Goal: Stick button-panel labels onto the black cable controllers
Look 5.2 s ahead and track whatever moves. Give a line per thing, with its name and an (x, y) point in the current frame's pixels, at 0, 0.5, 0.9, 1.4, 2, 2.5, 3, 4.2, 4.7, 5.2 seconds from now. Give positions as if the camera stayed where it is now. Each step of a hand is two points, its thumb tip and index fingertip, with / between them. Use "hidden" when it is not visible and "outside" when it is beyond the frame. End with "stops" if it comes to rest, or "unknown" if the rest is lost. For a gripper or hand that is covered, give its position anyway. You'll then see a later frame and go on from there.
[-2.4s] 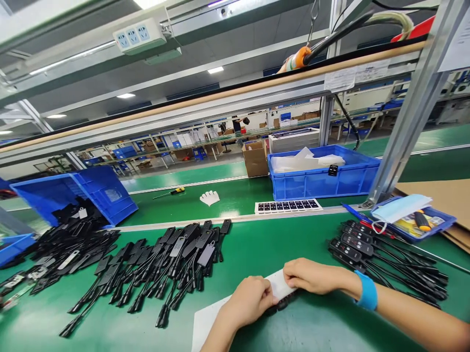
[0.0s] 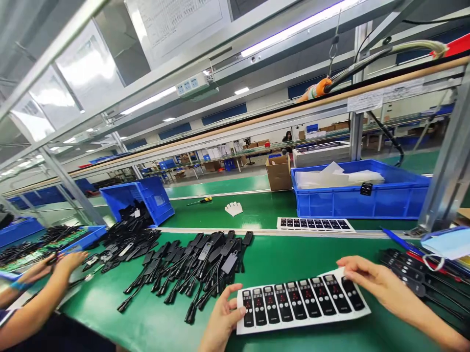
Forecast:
white label backing sheet: (301, 301) (274, 257) (274, 257) (274, 257) (274, 257) (274, 257) (274, 257) (274, 257) (270, 261) (288, 263)
black cable controller: hidden (221, 255) (278, 250) (323, 293) (325, 295) (327, 297) (327, 297) (315, 292) (350, 249) hidden
black button-panel label: (352, 293) (341, 244) (328, 262) (326, 292) (327, 295) (328, 297) (328, 298) (314, 289) (350, 248) hidden
black button-panel label: (337, 293) (291, 236) (291, 236) (291, 236) (291, 236) (291, 236) (291, 236) (291, 236) (291, 235) (317, 257)
black button-panel label: (323, 295) (288, 241) (288, 241) (288, 241) (288, 241) (288, 241) (288, 241) (288, 241) (287, 241) (308, 258)
black button-panel label: (309, 298) (282, 247) (282, 247) (282, 247) (282, 247) (282, 247) (282, 247) (282, 247) (282, 246) (299, 259)
black button-panel label: (296, 300) (277, 253) (277, 253) (277, 253) (277, 253) (277, 253) (277, 253) (277, 253) (277, 252) (290, 260)
black button-panel label: (283, 302) (272, 259) (272, 259) (272, 259) (272, 259) (272, 259) (272, 259) (272, 259) (271, 257) (281, 260)
left hand: (249, 307)/(241, 288) (225, 255)/(222, 244) (285, 260)/(282, 255) (334, 317)/(323, 286) (336, 317)/(328, 290) (335, 312)/(329, 292) (337, 311)/(327, 291) (316, 287)/(312, 279) (302, 288)/(290, 264) (300, 286)/(299, 268)
right hand: (344, 271)/(347, 278) (353, 246)/(352, 243) (335, 255)/(335, 255) (324, 272)/(325, 279) (322, 275)/(323, 280) (322, 276)/(320, 272) (323, 277)/(321, 272) (316, 283)/(306, 268) (361, 260)/(351, 248) (357, 251)/(343, 243)

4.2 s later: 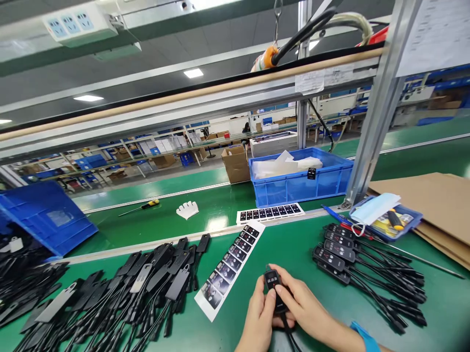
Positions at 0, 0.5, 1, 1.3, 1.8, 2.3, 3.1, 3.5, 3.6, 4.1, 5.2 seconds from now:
white label backing sheet: (230, 268) (229, 269) (247, 266) stops
black cable controller: (275, 290) (303, 235) hidden hidden hidden hidden hidden hidden hidden hidden hidden
black cable controller: hidden hidden hidden hidden (171, 281) (248, 274) (278, 291) (280, 292) (280, 293) (281, 294) (271, 283)
black button-panel label: (274, 287) (303, 234) hidden hidden hidden hidden hidden hidden hidden hidden hidden
black button-panel label: (251, 231) (251, 231) (275, 249) (280, 255) (279, 252) (281, 267) (279, 292) (281, 294) (281, 294) (282, 296) (271, 282)
black button-panel label: (248, 239) (247, 238) (267, 253) stops
black button-panel label: (242, 245) (242, 245) (259, 257) stops
black button-panel label: (237, 253) (237, 253) (249, 260) stops
left hand: (275, 287)/(272, 274) (263, 287)/(251, 263) (261, 288)/(259, 267) (260, 290)/(260, 273) (167, 287)/(175, 280) (241, 269)/(250, 269) (290, 314)/(282, 288) (290, 312)/(284, 289) (290, 312)/(283, 288) (290, 311)/(283, 291) (262, 278)/(266, 269)
right hand: (275, 282)/(266, 266) (312, 244)/(303, 233) (308, 234)/(297, 229) (278, 242)/(277, 246) (288, 252)/(289, 250) (290, 258)/(290, 264) (277, 275)/(281, 279) (278, 278)/(281, 281) (278, 279)/(281, 281) (280, 278)/(279, 264) (272, 295)/(266, 260)

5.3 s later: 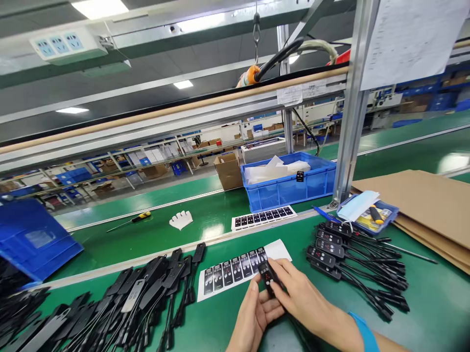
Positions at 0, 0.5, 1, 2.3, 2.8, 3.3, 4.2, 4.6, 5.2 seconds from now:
black cable controller: (269, 278) (299, 239) (334, 234) stops
black cable controller: hidden hidden hidden (224, 255) (272, 288) (278, 290) (279, 290) (279, 290) (269, 289)
black button-panel label: (269, 278) (299, 238) (334, 234) stops
black button-panel label: (263, 257) (263, 257) (263, 257) (279, 271) (280, 280) (280, 291) (280, 290) (280, 291) (269, 287)
left hand: (255, 280)/(266, 271) (265, 293)/(262, 275) (259, 299)/(259, 277) (234, 258)/(227, 249) (284, 305)/(271, 277) (289, 313)/(275, 278) (286, 308)/(275, 279) (286, 308)/(277, 281) (271, 286)/(270, 278)
right hand: (277, 282)/(264, 260) (306, 245)/(295, 231) (295, 234)/(287, 232) (284, 258)/(282, 262) (277, 265)/(279, 269) (274, 274)/(276, 277) (274, 274)/(276, 277) (276, 275)/(275, 266) (271, 282)/(262, 265)

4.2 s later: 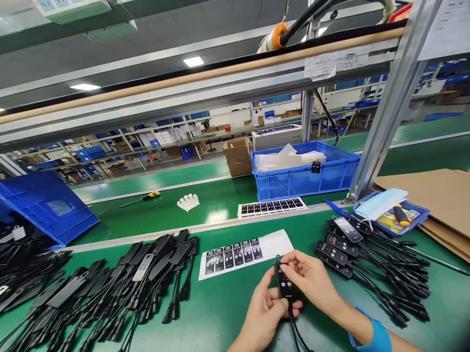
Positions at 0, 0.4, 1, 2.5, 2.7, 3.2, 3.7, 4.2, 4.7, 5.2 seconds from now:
black cable controller: (285, 280) (284, 280) (275, 278) (334, 231) stops
black cable controller: (193, 245) (193, 245) (193, 245) (193, 245) (181, 255) (220, 249) (269, 273) (279, 279) stops
black button-panel label: (286, 281) (285, 281) (274, 276) (334, 231) stops
black button-panel label: (256, 249) (256, 249) (256, 249) (261, 251) (271, 259) (272, 262) (278, 268) (280, 281) stops
left hand: (290, 299)/(279, 268) (291, 298)/(282, 270) (276, 275)/(274, 267) (230, 260)/(231, 248) (181, 258)/(176, 251) (229, 250)/(225, 247) (277, 295)/(270, 267) (287, 303)/(279, 274) stops
right hand: (281, 265)/(281, 267) (282, 265)/(281, 256) (277, 272)/(267, 253) (272, 240)/(272, 247) (284, 251)/(283, 254) (284, 253)/(285, 260) (287, 252)/(290, 261) (278, 262)/(283, 266) stops

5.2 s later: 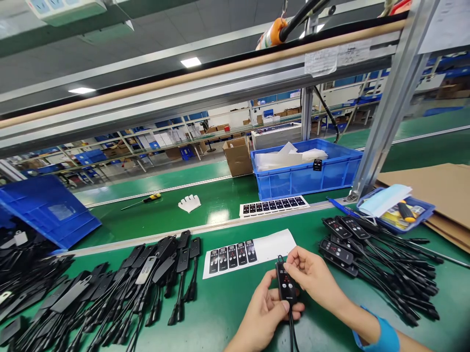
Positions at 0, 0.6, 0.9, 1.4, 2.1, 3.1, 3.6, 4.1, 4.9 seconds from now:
black cable controller: (286, 281) (283, 281) (276, 277) (275, 266) hidden hidden hidden hidden hidden
black cable controller: (195, 247) (195, 247) (195, 247) (195, 247) (195, 247) (203, 250) (256, 263) (281, 278) (283, 280)
black button-panel label: (286, 282) (283, 281) (276, 277) (275, 266) hidden hidden hidden hidden hidden
black button-panel label: (250, 251) (250, 251) (250, 251) (250, 251) (250, 251) (270, 273) (282, 269) (283, 279) (284, 281)
left hand: (294, 300)/(286, 276) (281, 286)/(282, 275) (270, 273)/(275, 266) (263, 270)/(264, 257) (233, 283)/(238, 262) (203, 256)/(203, 250) (265, 272)/(261, 262) (289, 302)/(282, 275) (292, 299)/(284, 279)
right hand: (283, 264)/(289, 269) (280, 273)/(275, 262) (276, 294)/(268, 253) (279, 280)/(268, 254) (281, 245)/(274, 243) (280, 264)/(280, 272) (287, 255)/(290, 261) (281, 263)/(284, 266) (280, 265)/(284, 266)

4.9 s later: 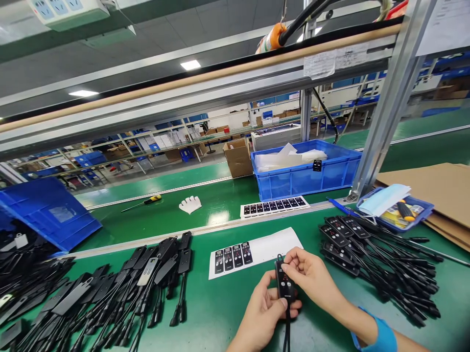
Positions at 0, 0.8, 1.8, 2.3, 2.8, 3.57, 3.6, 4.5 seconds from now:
black cable controller: (285, 280) (274, 274) (341, 227) hidden hidden hidden hidden hidden
black cable controller: (185, 260) (185, 260) (185, 260) (185, 260) (179, 267) (271, 273) (273, 274) (280, 277)
black button-panel label: (286, 281) (273, 272) hidden hidden hidden hidden hidden hidden
black button-panel label: (247, 253) (247, 253) (247, 253) (247, 256) (273, 255) (280, 274) (280, 275) (282, 278)
left hand: (294, 299)/(285, 279) (273, 271)/(274, 265) (286, 296)/(275, 261) (295, 311)/(280, 259) (192, 262)/(189, 256) (283, 289)/(275, 270) (285, 291)/(276, 270) (288, 293)/(279, 272)
right hand: (282, 265)/(285, 266) (272, 285)/(263, 266) (333, 226)/(325, 219) (246, 242)/(246, 248) (283, 248)/(282, 251) (280, 255)/(283, 259) (280, 256)/(282, 259) (278, 261)/(280, 263)

